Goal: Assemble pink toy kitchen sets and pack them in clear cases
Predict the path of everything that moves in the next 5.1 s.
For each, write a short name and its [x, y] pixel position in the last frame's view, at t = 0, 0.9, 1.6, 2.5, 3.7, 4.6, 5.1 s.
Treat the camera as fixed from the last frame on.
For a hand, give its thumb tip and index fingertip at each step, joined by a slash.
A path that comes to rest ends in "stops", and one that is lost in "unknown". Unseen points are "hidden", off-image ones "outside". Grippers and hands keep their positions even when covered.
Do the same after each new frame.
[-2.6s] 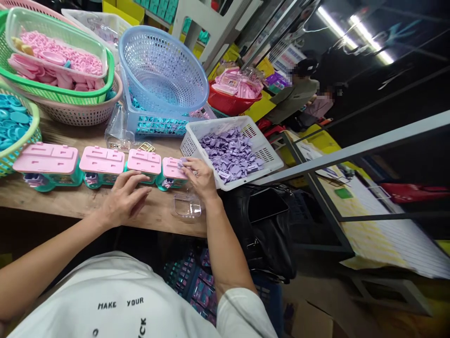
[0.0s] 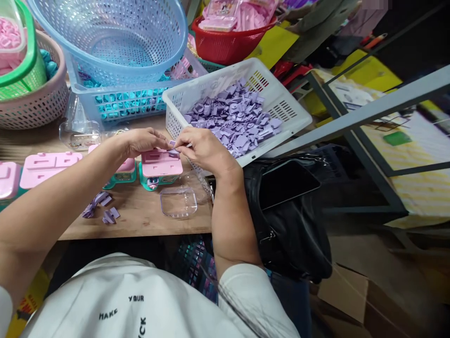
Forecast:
small purple toy part: [173, 148] [174, 156] [168, 157] stops
small purple toy part: hidden hidden [116, 155] [125, 146] [122, 151] stops
small purple toy part: hidden hidden hidden hidden [94, 218] [42, 164] [49, 164]
right hand: [178, 148]/[174, 154] [178, 159]/[172, 160] [126, 168]/[118, 165] [125, 156]/[125, 155] [103, 208]/[105, 208] [70, 158]/[70, 159] [73, 161]/[76, 161]

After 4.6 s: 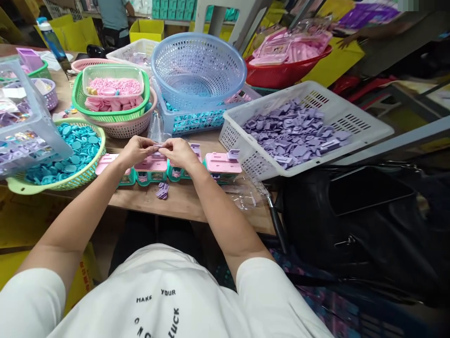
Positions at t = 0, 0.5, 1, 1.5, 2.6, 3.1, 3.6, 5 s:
round blue plastic colander: [199, 70] [199, 70] [199, 70] [199, 70] [199, 70] [199, 70] [192, 68] [287, 72]
small purple toy part: hidden hidden hidden [179, 186] [110, 156] [110, 151] [119, 156] hidden
left hand: [164, 149]/[159, 151] [165, 153]/[158, 153] [159, 179]/[157, 178] [162, 193]/[166, 188] [115, 161]/[114, 159] [114, 155]/[107, 156] [137, 130]/[131, 132] unknown
right hand: [161, 150]/[159, 152] [162, 153]/[162, 153] [171, 181]/[166, 180] [178, 189]/[174, 182] [116, 158]/[118, 160] [114, 152]/[110, 153] [180, 99]/[180, 83] unknown

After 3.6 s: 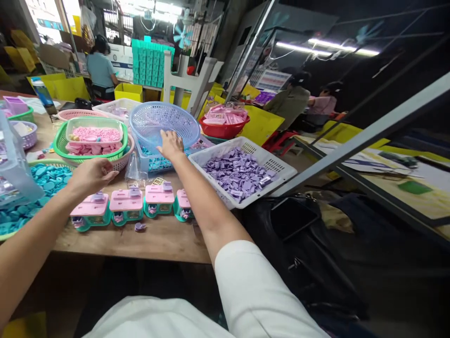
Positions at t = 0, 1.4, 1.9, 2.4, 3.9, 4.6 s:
round blue plastic colander: [165, 127] [256, 153] stops

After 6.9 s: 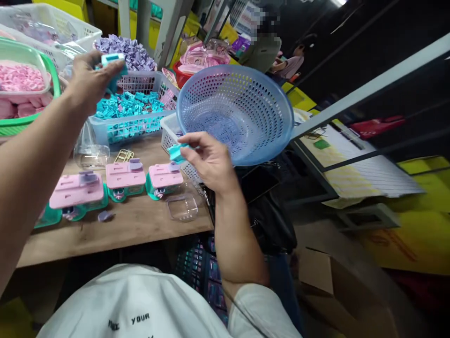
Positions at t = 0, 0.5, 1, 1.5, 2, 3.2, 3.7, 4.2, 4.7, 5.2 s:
small purple plastic pieces: [105, 216] [105, 216] [105, 216] [105, 216] [105, 216] [105, 216] [105, 216] [105, 216] [105, 216] [107, 230]
teal rectangular toy part: [176, 152] [160, 162] [162, 163] [159, 158] [156, 168] hidden hidden [161, 177] stops
teal rectangular toy part: hidden hidden hidden hidden hidden [121, 158] [124, 160] [93, 156] [122, 172] [122, 172]
teal rectangular toy part: hidden hidden hidden hidden hidden hidden hidden hidden [113, 231] [97, 231]
teal rectangular toy part: [112, 62] [153, 154] hidden hidden hidden hidden hidden hidden [37, 223] [44, 234]
left hand: [124, 69]/[120, 70] [171, 163]/[154, 162] [170, 169]/[159, 166] [161, 168]/[158, 157] [156, 170]/[153, 161] [114, 165]/[116, 162] [116, 166]/[117, 163] [77, 128]/[92, 152] [65, 214]/[67, 211] [108, 236]/[109, 218]
right hand: [178, 145]/[171, 142] [164, 168]/[160, 163] unknown

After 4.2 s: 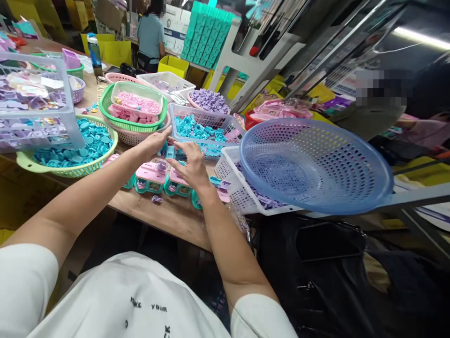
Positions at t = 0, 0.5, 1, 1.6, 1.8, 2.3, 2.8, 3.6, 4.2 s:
teal rectangular toy part: [171, 152] [183, 171] stops
teal rectangular toy part: hidden [165, 204] [158, 196] [148, 187] [150, 189] [148, 162] [153, 157] [154, 161] hidden
teal rectangular toy part: hidden [135, 172] [135, 180] [136, 189] [135, 188] [133, 160] [141, 157] [130, 154] [122, 152]
left hand: [178, 130]/[176, 147] [151, 174]/[150, 174] [157, 208]/[161, 198] [152, 190]/[144, 190] [153, 187]/[146, 189] [147, 166]/[150, 155] [155, 161]/[148, 158] [153, 160]/[152, 158] [103, 162]/[104, 150]
right hand: [169, 160]/[172, 149] [158, 203]/[157, 190] [176, 205]/[172, 202] [153, 207]/[151, 206] [162, 197]/[158, 201] [202, 164]/[198, 165] [150, 161]/[150, 158] [151, 167]/[150, 164] [126, 156]/[129, 150]

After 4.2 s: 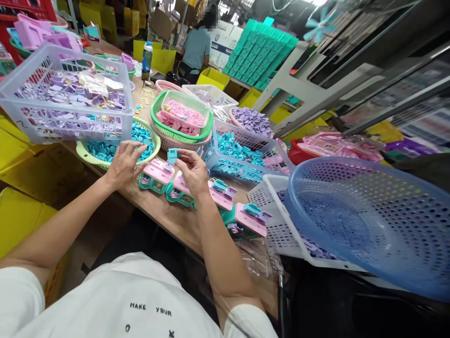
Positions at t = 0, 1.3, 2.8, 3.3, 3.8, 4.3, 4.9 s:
teal rectangular toy part: [172, 155] [156, 160] stops
left hand: [150, 161]/[151, 148] [148, 170]/[156, 163] [120, 163]/[124, 163] [127, 159]/[126, 163] [125, 159]/[126, 156] [129, 159]/[124, 164] [125, 161]/[127, 163]
right hand: [175, 159]/[176, 153] [161, 165]/[154, 165] [144, 146]/[141, 149] [143, 156]/[135, 153] [137, 134]/[137, 133] [140, 128]/[140, 133] [140, 129]/[141, 135]

